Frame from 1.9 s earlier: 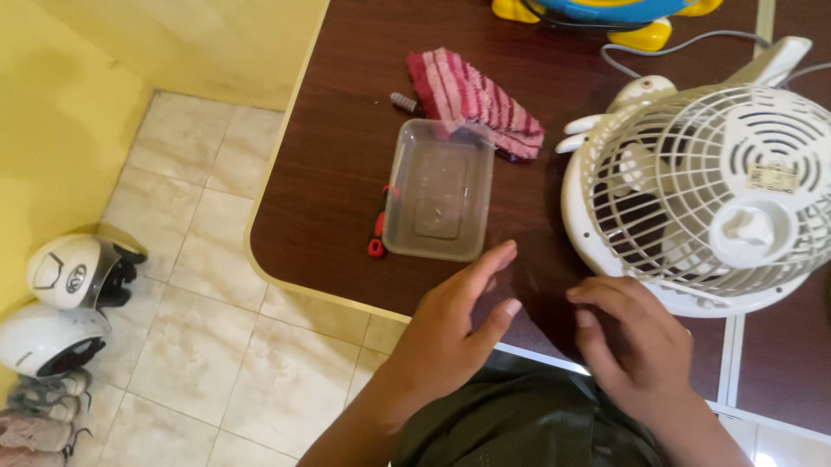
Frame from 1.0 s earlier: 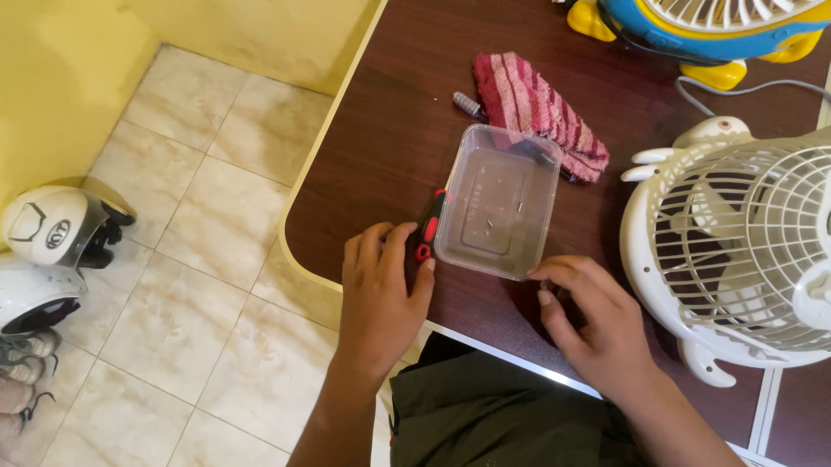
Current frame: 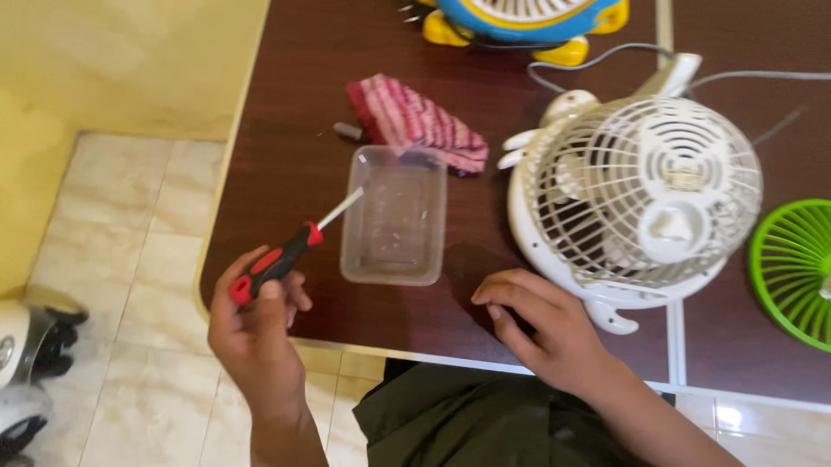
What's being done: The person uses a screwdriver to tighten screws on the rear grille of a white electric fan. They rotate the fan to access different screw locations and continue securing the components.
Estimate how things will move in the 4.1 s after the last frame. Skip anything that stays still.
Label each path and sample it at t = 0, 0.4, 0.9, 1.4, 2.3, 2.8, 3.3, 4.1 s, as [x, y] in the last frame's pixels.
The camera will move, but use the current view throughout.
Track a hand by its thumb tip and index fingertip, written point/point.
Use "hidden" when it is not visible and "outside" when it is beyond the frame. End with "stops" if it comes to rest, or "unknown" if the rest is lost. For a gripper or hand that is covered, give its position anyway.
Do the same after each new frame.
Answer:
red and black screwdriver: [296, 246] [453, 263] [705, 265] [724, 288] [744, 331] [756, 334] [779, 337] [754, 320]
left hand: [273, 282]/[262, 254] [425, 272]/[423, 241] [714, 297]/[702, 240] [731, 329]/[729, 262] [750, 378]/[747, 306] [780, 378]/[794, 308] [747, 359]/[814, 319] [740, 358]/[790, 304]
right hand: [494, 311]/[482, 298] [598, 350]/[587, 338] [711, 318]/[697, 312] [709, 310]/[696, 303] [692, 320]/[693, 307] [672, 352]/[689, 311] [688, 341]/[680, 321] [678, 350]/[683, 297]

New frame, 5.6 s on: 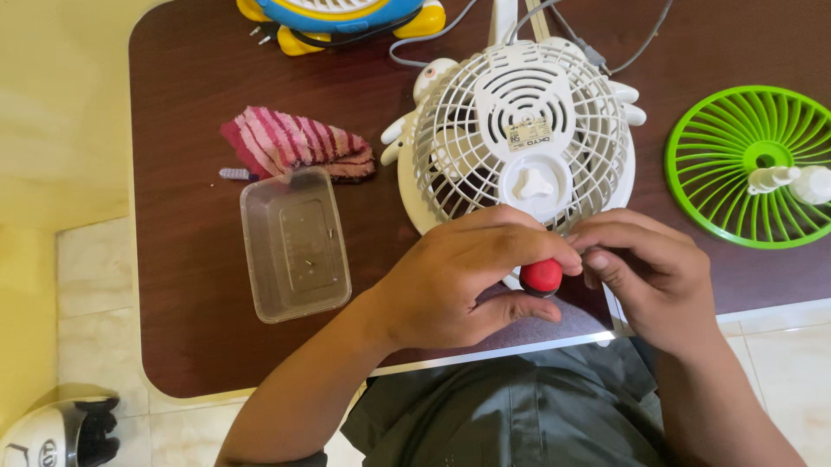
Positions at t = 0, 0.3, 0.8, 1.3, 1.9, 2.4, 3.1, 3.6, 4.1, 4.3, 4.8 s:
red and black screwdriver: [541, 278] [544, 279] [551, 283] [555, 262] [564, 276] [552, 279] [565, 279] [559, 281] [561, 282] [564, 272] [548, 256]
left hand: [560, 323]/[564, 264] [559, 327]/[566, 265] [568, 340]/[573, 261] [563, 305]/[570, 236] [565, 292]/[595, 246] [575, 330]/[577, 250] [580, 332]/[596, 248] [571, 329]/[568, 253] [564, 330]/[557, 253] [564, 317]/[581, 252] [566, 307]/[551, 224]
right hand: [588, 254]/[577, 244] [576, 263]/[563, 248] [556, 301]/[552, 255] [563, 283]/[559, 254] [548, 294]/[558, 256] [551, 297]/[550, 269] [562, 293]/[555, 278] [560, 292]/[555, 269] [558, 289]/[550, 254] [558, 292]/[557, 259] [540, 297]/[552, 269]

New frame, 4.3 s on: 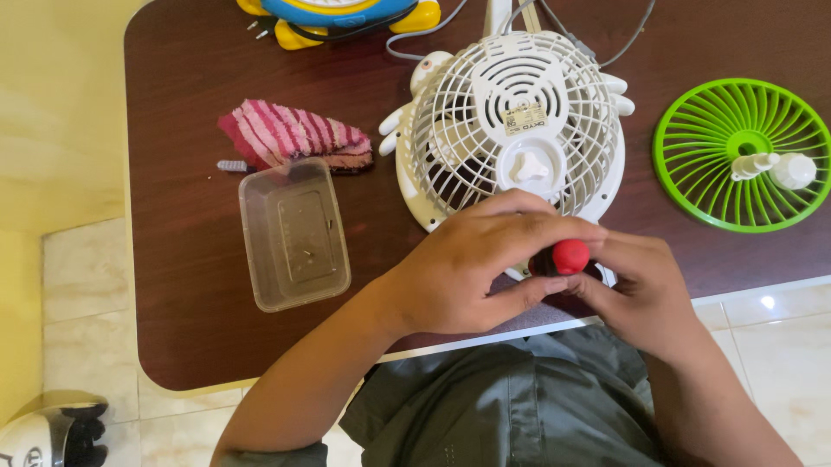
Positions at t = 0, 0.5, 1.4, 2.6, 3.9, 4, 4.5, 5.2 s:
red and black screwdriver: [565, 258] [548, 244] [551, 238] [552, 238] [543, 237] [558, 237] [554, 241] [549, 240]
left hand: [565, 303]/[581, 238] [566, 294]/[552, 212] [572, 289]/[581, 205] [578, 288]/[599, 195] [559, 276]/[565, 207] [574, 279]/[598, 204] [558, 289]/[577, 212] [571, 286]/[574, 217]
right hand: [557, 282]/[556, 249] [539, 288]/[551, 261] [537, 283]/[551, 271] [541, 285]/[554, 271] [533, 285]/[554, 273] [530, 288]/[556, 273] [532, 285]/[559, 275] [529, 284]/[550, 273]

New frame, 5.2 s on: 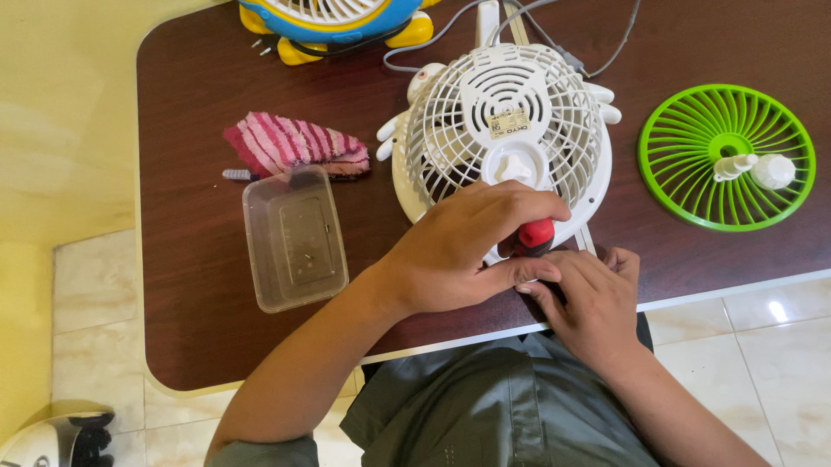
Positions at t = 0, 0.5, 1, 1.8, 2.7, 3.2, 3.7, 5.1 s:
red and black screwdriver: [534, 237] [498, 222] [456, 248] [457, 255] [411, 267] [418, 259] [442, 274] [391, 243]
left hand: [555, 281]/[555, 214] [525, 252]/[511, 183] [471, 245]/[449, 190] [462, 238]/[451, 203] [444, 249]/[430, 228] [445, 246]/[440, 220] [468, 269]/[461, 232] [399, 239]/[401, 199]
right hand: [520, 284]/[540, 273] [517, 287]/[536, 266] [518, 284]/[535, 262] [524, 293]/[540, 261] [585, 214]/[591, 184] [591, 215]/[596, 177] [596, 198]/[602, 162] [535, 227]/[597, 146]

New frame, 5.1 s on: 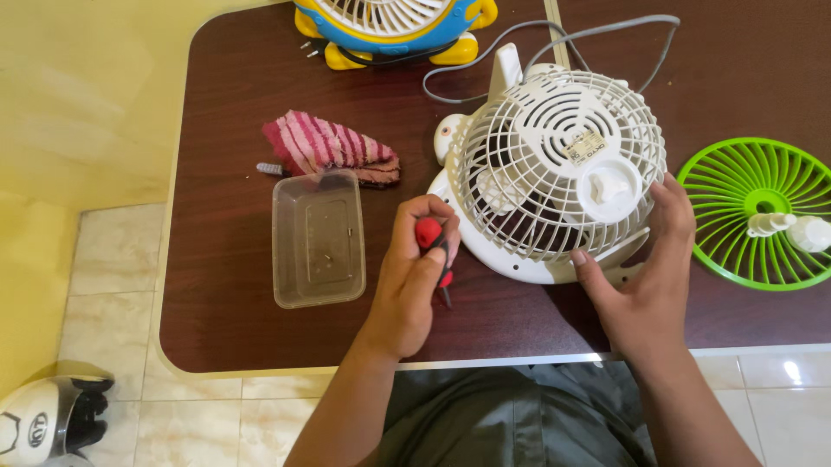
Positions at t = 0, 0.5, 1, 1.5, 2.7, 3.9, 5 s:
red and black screwdriver: [435, 256] [514, 221] [541, 215] [574, 256] [549, 258] [571, 257] [581, 252]
white electric fan: [552, 175] [561, 171] stops
left hand: [443, 253]/[450, 213] [543, 233]/[534, 201] [572, 237]/[564, 199] [545, 270]/[609, 229] [583, 287]/[561, 228] [579, 278]/[570, 226] [579, 279]/[584, 227]
right hand: [577, 256]/[655, 184] [587, 251]/[665, 175] [618, 242]/[682, 182] [589, 249]/[605, 203] [549, 275]/[576, 224] [555, 276]/[579, 224] [555, 278]/[571, 242]

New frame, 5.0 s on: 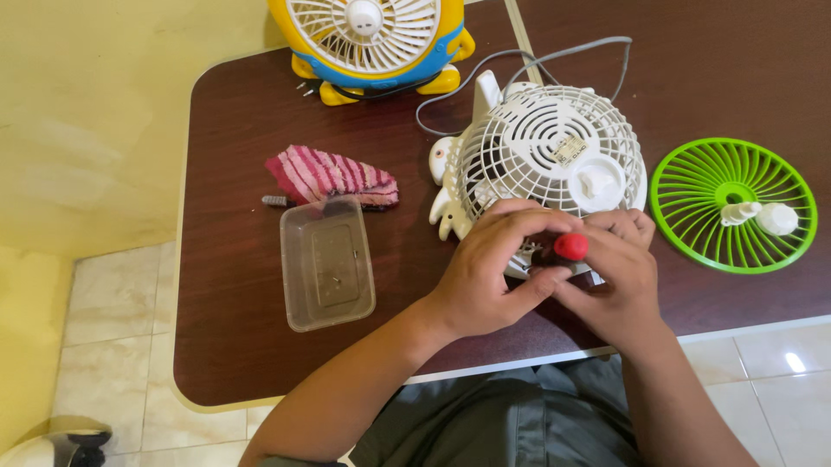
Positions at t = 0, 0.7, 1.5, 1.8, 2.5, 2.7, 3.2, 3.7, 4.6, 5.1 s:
red and black screwdriver: [564, 249] [568, 254] [558, 252] [567, 250] [560, 252] [561, 246] [560, 250] [529, 230] [442, 170] [468, 181]
white electric fan: [545, 178] [545, 178] [545, 178] [545, 178] [545, 178] [545, 178] [545, 178] [545, 178] [538, 178] [531, 158]
left hand: [564, 274]/[565, 226] [564, 284]/[571, 230] [553, 285]/[564, 234] [544, 275]/[558, 224] [554, 281]/[558, 228] [555, 282]/[570, 227] [550, 284]/[566, 232] [533, 254]/[533, 194] [449, 162]/[447, 141] [478, 188]/[461, 151]
right hand: [544, 279]/[556, 243] [545, 277]/[561, 239] [541, 280]/[561, 239] [550, 279]/[558, 236] [542, 286]/[556, 242] [546, 278]/[555, 241] [545, 278]/[557, 238] [562, 260]/[571, 238] [578, 243]/[593, 174] [597, 213]/[590, 130]

